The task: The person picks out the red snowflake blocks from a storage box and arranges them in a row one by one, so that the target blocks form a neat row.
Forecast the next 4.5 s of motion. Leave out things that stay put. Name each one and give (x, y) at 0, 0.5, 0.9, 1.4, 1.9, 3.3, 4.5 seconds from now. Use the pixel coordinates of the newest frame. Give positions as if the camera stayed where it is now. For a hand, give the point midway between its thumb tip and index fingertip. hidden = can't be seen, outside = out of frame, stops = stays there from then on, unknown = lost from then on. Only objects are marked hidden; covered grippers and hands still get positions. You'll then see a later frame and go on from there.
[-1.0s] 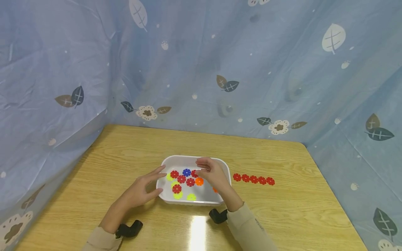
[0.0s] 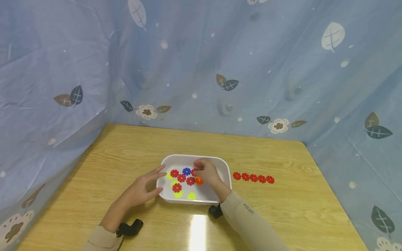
red snowflake block: (195, 172) (195, 172) (194, 172) (195, 172) (196, 169) (239, 183) (238, 186)
right hand: (194, 169) (194, 173) (193, 176) (193, 174) (196, 168) (241, 183) (238, 176)

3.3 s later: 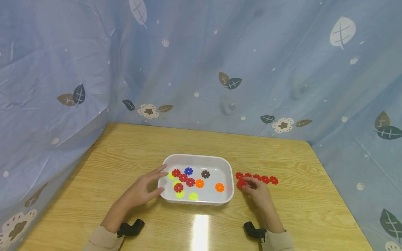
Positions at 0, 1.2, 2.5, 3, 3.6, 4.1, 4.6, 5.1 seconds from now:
red snowflake block: (190, 182) (190, 182) (190, 182) (190, 181) (190, 183) (188, 179) (194, 172) (227, 172)
right hand: (244, 184) (240, 177) (189, 173) (189, 182) (188, 186) (188, 181) (195, 173) (228, 173)

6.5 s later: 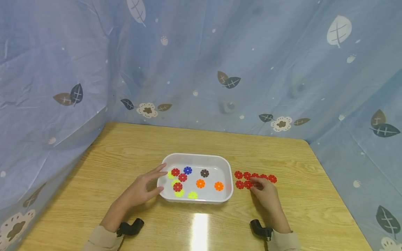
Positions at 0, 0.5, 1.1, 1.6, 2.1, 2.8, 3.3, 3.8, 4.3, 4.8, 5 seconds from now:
red snowflake block: (177, 187) (177, 187) (177, 187) (177, 187) (177, 187) (178, 187) (179, 185) (184, 175) (202, 170) (233, 173) (242, 177)
right hand: (253, 184) (249, 177) (212, 176) (182, 175) (175, 182) (176, 189) (177, 189) (180, 177) (201, 171) (234, 174) (244, 177)

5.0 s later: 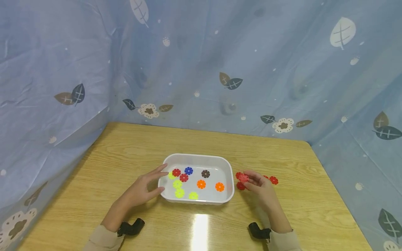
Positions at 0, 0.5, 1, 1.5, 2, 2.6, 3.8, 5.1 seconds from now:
red snowflake block: (244, 178) (259, 181) (259, 186) stops
right hand: (245, 179) (261, 182) (262, 188) (262, 181) (235, 176) (192, 168) (182, 179) (182, 183)

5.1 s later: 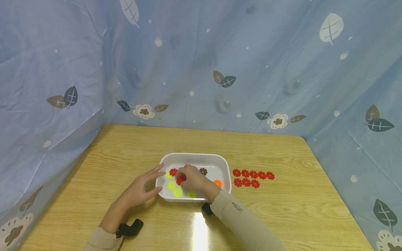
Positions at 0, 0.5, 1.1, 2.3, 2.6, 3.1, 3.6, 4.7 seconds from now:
red snowflake block: (180, 179) (180, 176) (214, 169) (264, 180) (265, 183) stops
right hand: (179, 183) (181, 177) (215, 169) (267, 180) (268, 183) (272, 182) (260, 171) (186, 164)

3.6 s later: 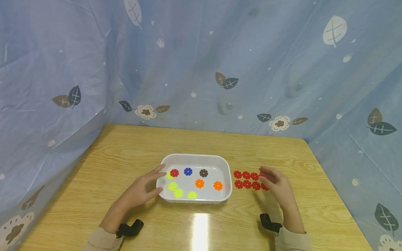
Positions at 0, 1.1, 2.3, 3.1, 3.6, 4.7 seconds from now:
red snowflake block: (174, 173) (174, 173) (174, 173) (174, 175) (177, 174) (256, 176)
right hand: (262, 173) (188, 165) (174, 172) (174, 177) (177, 174) (260, 176)

